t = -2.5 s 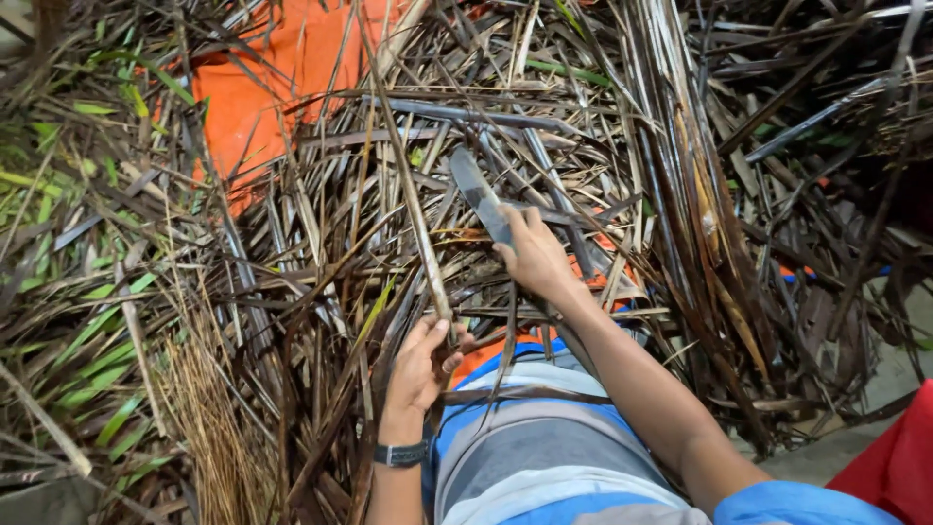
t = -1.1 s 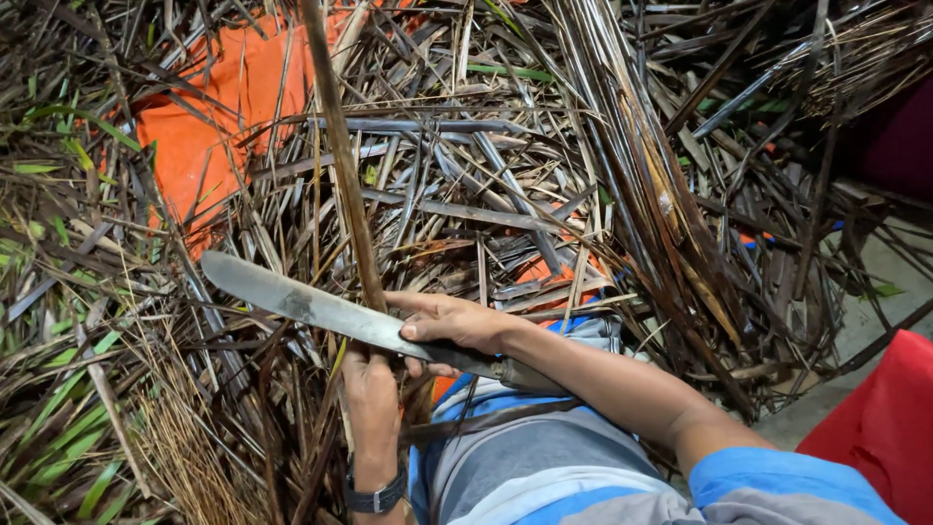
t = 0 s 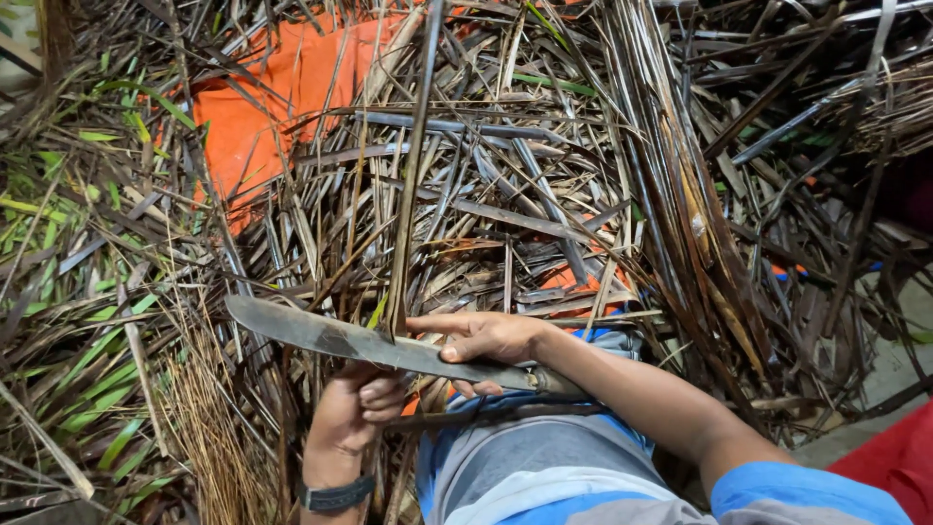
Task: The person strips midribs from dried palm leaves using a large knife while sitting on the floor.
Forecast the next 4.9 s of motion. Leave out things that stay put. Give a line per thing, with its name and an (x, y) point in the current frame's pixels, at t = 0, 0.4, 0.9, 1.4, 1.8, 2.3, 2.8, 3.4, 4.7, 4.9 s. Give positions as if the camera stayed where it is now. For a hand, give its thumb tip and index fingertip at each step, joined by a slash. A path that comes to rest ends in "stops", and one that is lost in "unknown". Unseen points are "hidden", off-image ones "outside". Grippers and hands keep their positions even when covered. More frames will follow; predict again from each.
large knife: (401, 353) (410, 342) (479, 238) (500, 295) (416, 302) (414, 310) (411, 317) (411, 318) (477, 259) (456, 289)
dried palm leaf with midrib: (413, 175) (414, 185) (471, 197) (456, 226) (451, 230) (438, 225) (388, 212) (386, 220) (443, 234) (443, 228)
left hand: (378, 360)/(385, 364) (398, 353)/(413, 372) (409, 345)/(416, 344) (420, 326)/(403, 302) (414, 329)/(397, 307) (392, 319)/(382, 296) (359, 309)/(364, 291) (361, 308)/(359, 284) (377, 318)/(377, 309) (384, 303)/(384, 294)
right hand: (448, 358)/(406, 323) (434, 341)/(402, 313) (486, 245)/(468, 216) (482, 252)/(464, 221) (433, 308)/(405, 276) (437, 316)/(413, 283) (437, 324)/(404, 298) (432, 325)/(399, 294) (468, 242)/(460, 216) (450, 274)/(434, 247)

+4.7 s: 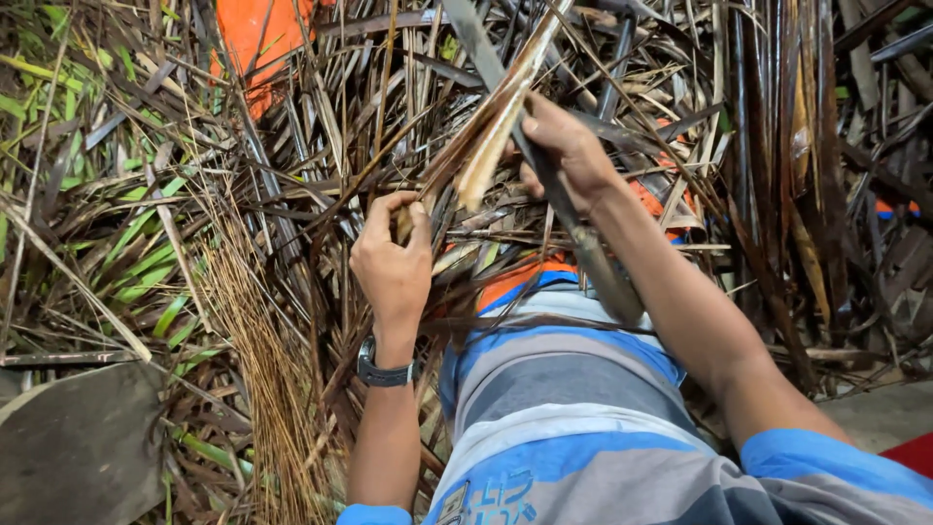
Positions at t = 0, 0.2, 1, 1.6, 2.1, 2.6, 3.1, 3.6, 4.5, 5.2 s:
large knife: (532, 150) (505, 184) (507, 173) (445, 222) (461, 190) (540, 121) (501, 141) (503, 142) (460, 209) (474, 211)
dried palm leaf with midrib: (496, 114) (497, 106) (482, 108) (453, 82) (463, 78) (524, 98) (514, 88) (522, 63) (509, 44) (494, 115)
left hand: (414, 210)/(415, 200) (423, 194)/(423, 184) (424, 198)/(417, 200) (420, 196)/(408, 199) (436, 196)/(420, 206) (432, 234)/(450, 214) (442, 214)/(454, 201) (447, 233)/(453, 226) (416, 218)/(406, 202) (426, 212)/(428, 183)
right hand: (525, 127)/(517, 93) (501, 165)/(482, 131) (498, 162)/(487, 113) (465, 232)/(436, 172) (479, 201)/(454, 151) (539, 120)/(524, 75) (510, 156)/(496, 100) (515, 156)/(487, 106) (472, 216)/(447, 185) (489, 219)/(468, 175)

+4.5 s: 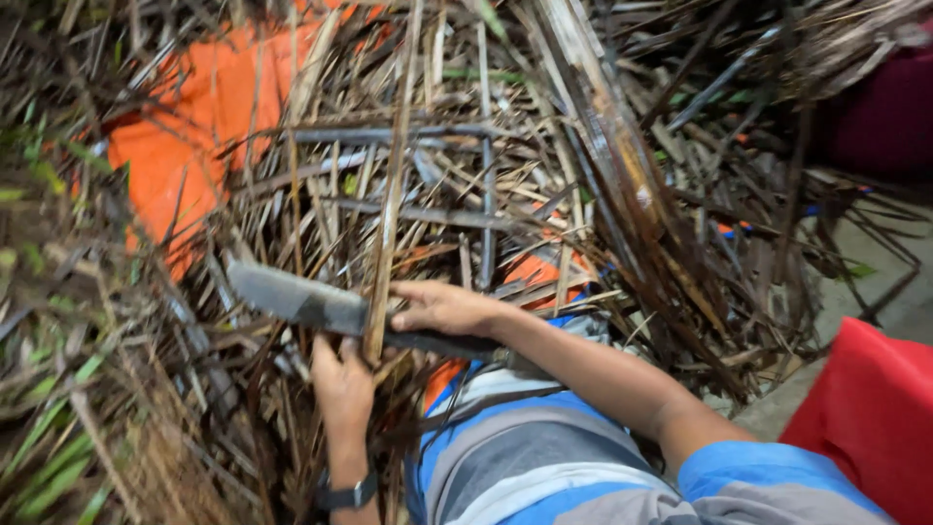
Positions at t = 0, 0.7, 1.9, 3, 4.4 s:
large knife: (382, 321) (396, 319) (482, 254) (515, 231) (501, 228)
dried palm leaf with midrib: (394, 182) (396, 236) (380, 236) (348, 225) (378, 200)
left hand: (346, 338)/(335, 325) (355, 330)/(352, 304) (386, 311)/(385, 300) (403, 297)/(399, 281) (390, 304)/(399, 293)
right hand: (393, 325)/(367, 302) (409, 323)/(385, 290) (483, 251)/(468, 232) (504, 215)/(497, 198) (496, 225)/(490, 206)

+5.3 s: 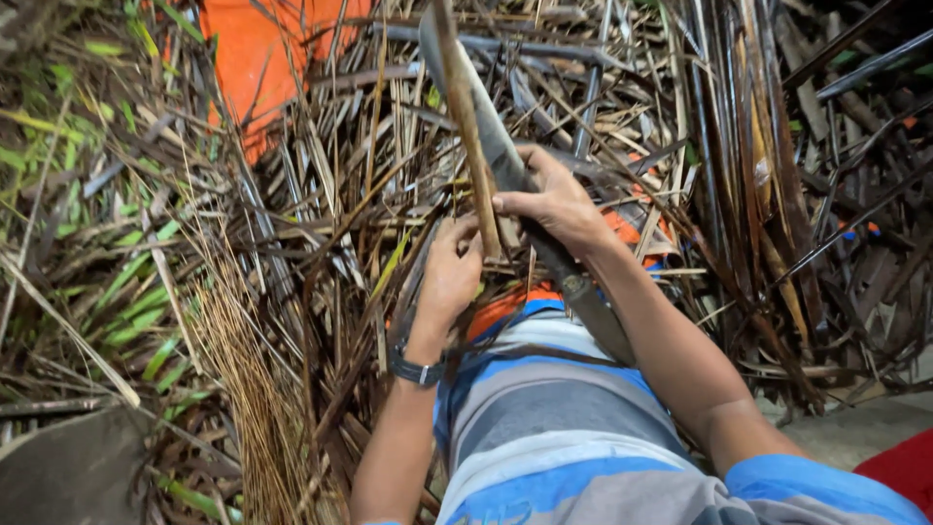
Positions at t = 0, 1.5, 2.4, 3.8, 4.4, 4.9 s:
large knife: (520, 197) (504, 209) (588, 188) (597, 169) (620, 173) (485, 227)
dried palm leaf with midrib: (466, 124) (459, 191) (385, 152) (340, 195) (340, 192) (403, 198)
tan palm leaf strip: hidden hidden hidden (562, 124) (558, 151) (558, 151)
left hand: (485, 229)/(490, 220) (476, 241)/(475, 228) (324, 246)/(334, 240) (322, 274)/(328, 260) (348, 244)/(352, 223) (397, 239)/(409, 233)
right hand: (488, 203)/(498, 161) (479, 210)/(481, 174) (576, 148)/(578, 145) (572, 165)/(584, 140) (627, 140)/(623, 134) (491, 238)/(474, 182)

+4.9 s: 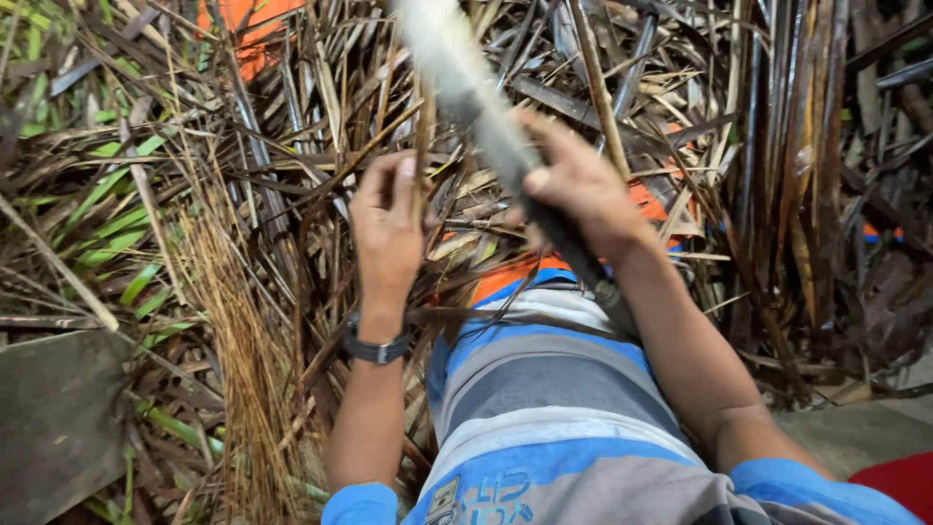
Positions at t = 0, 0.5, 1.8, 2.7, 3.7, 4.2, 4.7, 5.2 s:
large knife: (518, 168) (486, 176) (484, 191) (478, 190) (534, 151) (591, 140) (586, 131) (552, 132)
dried palm leaf with midrib: (424, 124) (494, 116) (481, 95) (518, 80) (546, 88) (594, 100) (607, 76) (587, 65)
left hand: (413, 172)/(426, 167) (450, 186)/(465, 185) (425, 176)/(445, 146) (432, 211)/(452, 174) (454, 213)/(465, 230) (442, 251)/(451, 268) (427, 236)/(440, 243) (415, 254)/(429, 256)
right hand: (526, 181)/(510, 114) (506, 196)/(481, 133) (506, 213)/(480, 134) (512, 209)/(474, 139) (552, 175)/(511, 113) (585, 143)/(578, 70) (590, 135)/(576, 79) (560, 163)/(538, 99)

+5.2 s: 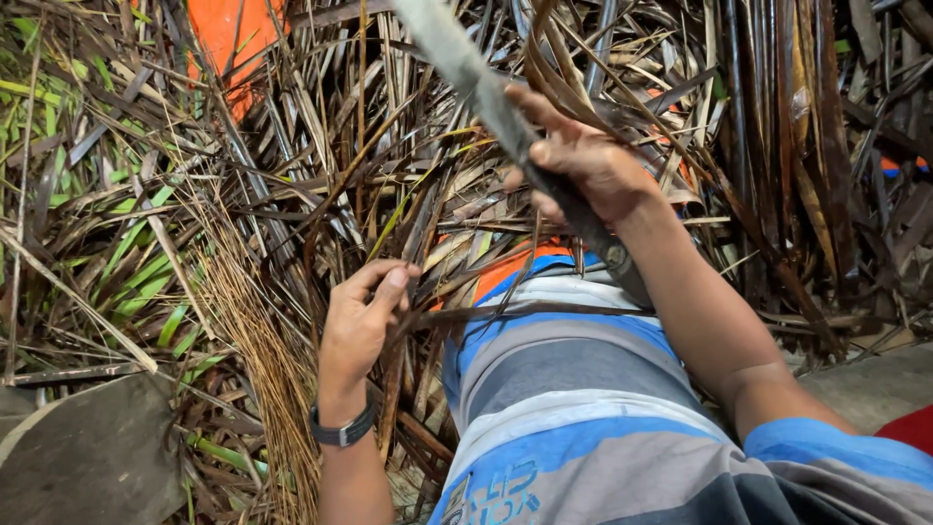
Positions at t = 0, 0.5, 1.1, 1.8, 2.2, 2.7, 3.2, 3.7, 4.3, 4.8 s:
large knife: (518, 139) (593, 114) (580, 120) (618, 102) (683, 104) (732, 94) (468, 160) (437, 209) (449, 215) (522, 127)
dried palm leaf with midrib: (542, 66) (587, 52) (614, 34) (617, 13) (447, 181) (339, 228) (399, 159) (422, 152) (423, 153) (475, 143)
left hand: (405, 276)/(422, 274) (382, 312)/(398, 311) (375, 287)/(378, 270) (340, 318)/(346, 298) (264, 359)/(268, 347) (163, 396)/(162, 391) (351, 214)/(357, 200) (392, 215)/(407, 198) (402, 210)/(423, 214) (409, 238)/(418, 232)
right hand: (529, 168)/(500, 107) (577, 100)/(576, 18) (570, 122)/(563, 41) (614, 81)/(621, 57) (687, 28)/outside outside (494, 186)/(466, 113) (462, 222)/(422, 162) (473, 222)/(429, 159) (528, 137)/(504, 64)

